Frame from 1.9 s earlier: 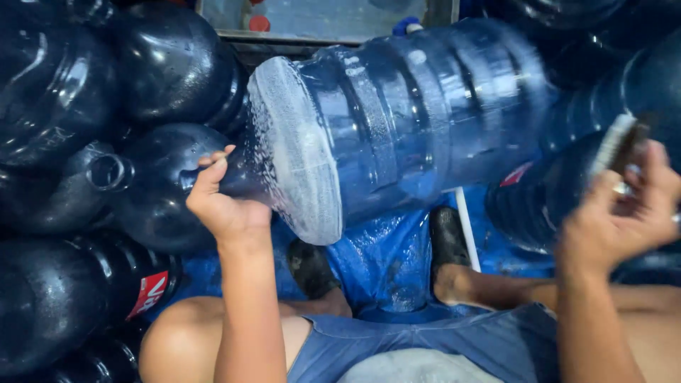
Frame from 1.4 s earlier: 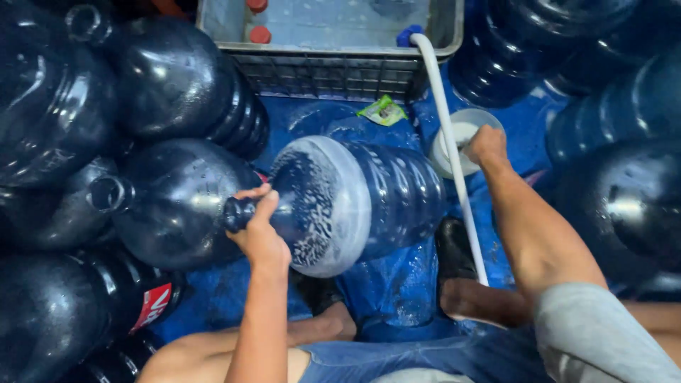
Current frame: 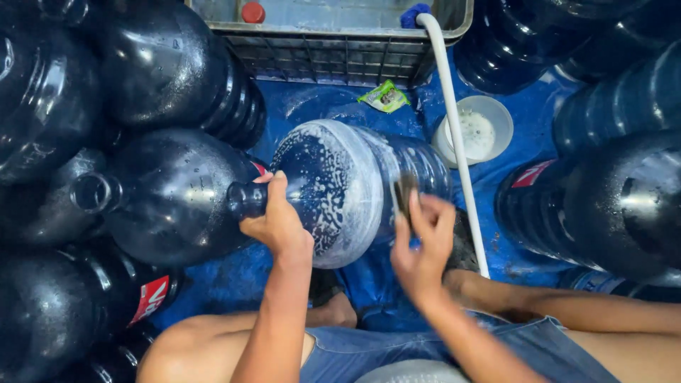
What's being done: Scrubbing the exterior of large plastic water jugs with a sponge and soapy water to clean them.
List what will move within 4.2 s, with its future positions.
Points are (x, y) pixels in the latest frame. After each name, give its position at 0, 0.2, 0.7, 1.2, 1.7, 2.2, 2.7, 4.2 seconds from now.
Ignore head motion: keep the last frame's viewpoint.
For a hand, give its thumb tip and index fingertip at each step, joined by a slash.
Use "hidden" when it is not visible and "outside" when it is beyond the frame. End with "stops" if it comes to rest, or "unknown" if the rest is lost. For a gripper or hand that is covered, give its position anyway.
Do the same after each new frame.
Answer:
soapy clear blue water jug: (349, 191) (347, 193) (348, 191) (350, 204) (354, 203) (350, 213) (349, 213) (353, 224)
brown scrub brush with white bristles: (405, 198) (406, 189) (405, 198) (409, 191) (401, 235) (404, 239) (409, 194) (403, 261)
left hand: (279, 170)/(270, 176) (281, 172)/(272, 177) (273, 181)/(266, 181) (289, 193)/(273, 184) (294, 180)/(275, 177) (296, 191)/(275, 184) (293, 204)/(277, 185) (292, 194)/(268, 190)
right hand: (398, 216)/(408, 194) (402, 206)/(409, 184) (402, 218)/(410, 196) (413, 218)/(414, 188) (401, 253)/(403, 235) (407, 258)/(406, 241) (418, 212)/(414, 192) (408, 281)/(401, 263)

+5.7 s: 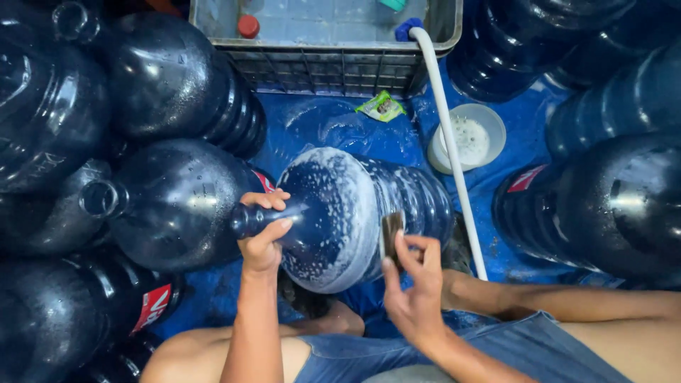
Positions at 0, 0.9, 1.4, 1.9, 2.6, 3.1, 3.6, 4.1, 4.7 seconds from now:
brown scrub brush with white bristles: (392, 237) (385, 174) (383, 164) (386, 164) (402, 200) (398, 176) (395, 166) (411, 209) (401, 174)
left hand: (296, 220)/(266, 211) (276, 198)/(264, 196) (291, 208)/(261, 200) (298, 209)/(269, 202) (306, 208)/(278, 203) (292, 189)/(260, 187) (313, 214)/(282, 207) (312, 214)/(281, 209) (316, 214)/(288, 208)
right hand: (385, 260)/(395, 231) (401, 195)/(387, 168) (399, 178)/(384, 157) (401, 175)/(387, 156) (401, 223)/(407, 194) (411, 189)/(402, 166) (405, 185)/(399, 158) (404, 235)/(412, 201) (410, 194)/(407, 165)

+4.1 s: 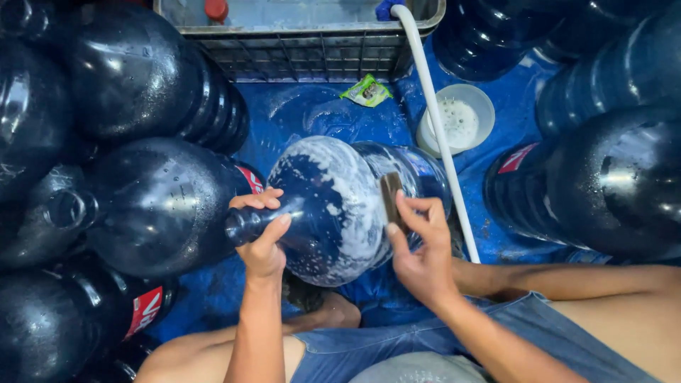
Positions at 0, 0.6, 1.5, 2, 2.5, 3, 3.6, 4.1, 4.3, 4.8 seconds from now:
soapy clear blue water jug: (343, 209) (339, 209) (339, 206) (340, 210) (343, 217) (342, 220) (340, 221) (352, 229) (347, 222) (341, 218)
brown scrub brush with white bristles: (393, 201) (382, 165) (403, 177) (403, 176) (403, 176) (402, 177) (387, 182) (422, 153) (453, 107) (421, 117)
left hand: (292, 213)/(259, 210) (295, 213)/(265, 209) (281, 210)/(251, 213) (290, 216)/(260, 217) (301, 223)/(271, 221) (295, 231)/(270, 224) (296, 235)/(270, 228) (300, 246)/(279, 233) (285, 217)/(253, 192) (260, 195)/(237, 197)
right hand: (388, 228)/(393, 193) (392, 185)/(387, 155) (405, 196)/(409, 167) (409, 196)/(410, 166) (412, 194)/(411, 168) (407, 193)/(407, 169) (394, 206)/(388, 173) (439, 166)/(425, 149) (451, 121)/(457, 107) (436, 126)/(441, 109)

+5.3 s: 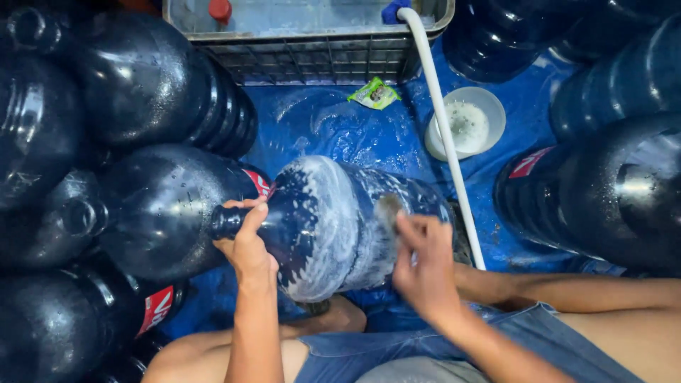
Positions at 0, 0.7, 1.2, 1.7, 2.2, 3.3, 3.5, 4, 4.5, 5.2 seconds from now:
soapy clear blue water jug: (345, 227) (338, 218) (329, 207) (324, 201) (325, 205) (337, 204) (338, 210) (340, 210) (328, 214) (339, 208)
brown scrub brush with white bristles: (392, 214) (411, 216) (458, 125) (394, 171) (395, 165) (397, 222) (399, 184) (416, 180) (396, 178) (402, 238)
left hand: (260, 213)/(244, 208) (257, 205)/(235, 213) (245, 200)/(222, 203) (238, 178)/(221, 190) (244, 191)/(222, 202) (241, 184)/(220, 193) (258, 196)/(233, 203) (270, 221)/(236, 206) (245, 195)/(222, 202) (264, 201)/(229, 187)
right hand: (406, 247)/(395, 215) (412, 239)/(412, 218) (455, 129)/(461, 118) (416, 184)/(411, 163) (403, 184)/(402, 158) (416, 241)/(401, 217) (418, 203)/(400, 181) (428, 200)/(420, 173) (412, 194)/(396, 169) (422, 264)/(403, 235)

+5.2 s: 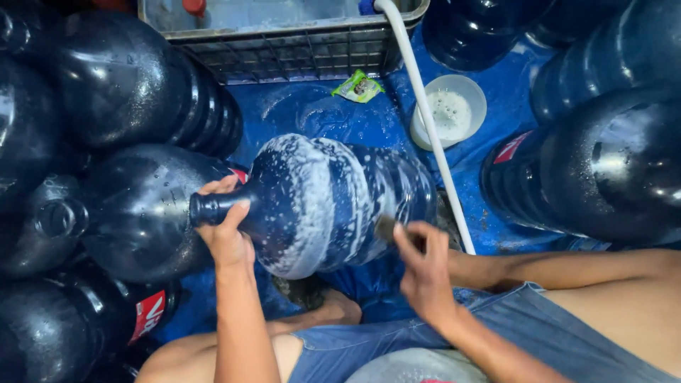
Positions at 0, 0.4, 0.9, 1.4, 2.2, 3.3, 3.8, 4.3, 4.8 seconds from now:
soapy clear blue water jug: (327, 204) (325, 206) (322, 208) (322, 201) (320, 212) (322, 216) (331, 221) (333, 222) (329, 212)
brown scrub brush with white bristles: (389, 230) (395, 180) (387, 171) (388, 168) (384, 196) (387, 172) (381, 170) (387, 181) (389, 183)
left hand: (252, 200)/(215, 188) (240, 187)/(216, 195) (239, 203)/(226, 200) (245, 212)/(216, 199) (238, 199)/(211, 202) (246, 204)/(221, 208) (260, 210)/(228, 206) (247, 202)/(234, 202) (249, 208)/(221, 206)
right hand: (410, 255)/(390, 226) (408, 199)/(397, 173) (403, 201)/(390, 169) (408, 191)/(394, 162) (403, 220)/(386, 190) (401, 185)/(387, 161) (401, 185)/(380, 162) (404, 199)/(391, 173) (403, 200)/(390, 175)

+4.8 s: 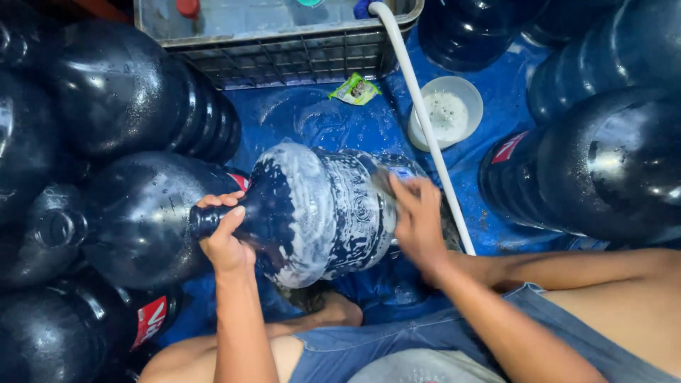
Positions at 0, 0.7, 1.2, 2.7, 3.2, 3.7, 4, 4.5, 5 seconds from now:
soapy clear blue water jug: (325, 213) (323, 217) (322, 216) (335, 228) (348, 200) (321, 208) (318, 207) (320, 209) (312, 226)
brown scrub brush with white bristles: (385, 184) (376, 168) (394, 171) (388, 159) (534, 112) (470, 95) (441, 119) (417, 207) (397, 193)
left hand: (244, 209)/(215, 207) (238, 195)/(201, 207) (248, 205)/(218, 206) (253, 220)/(226, 211) (167, 244)/(154, 230) (231, 222)/(204, 218) (219, 208)/(195, 210) (219, 212)/(194, 222) (216, 249)/(202, 251)
right hand: (400, 201)/(387, 176) (398, 198)/(378, 158) (410, 189)/(395, 161) (405, 168)/(376, 149) (535, 143)/(544, 111) (467, 107)/(474, 95) (446, 126)/(449, 115) (417, 234)/(419, 206) (403, 224)/(394, 196)

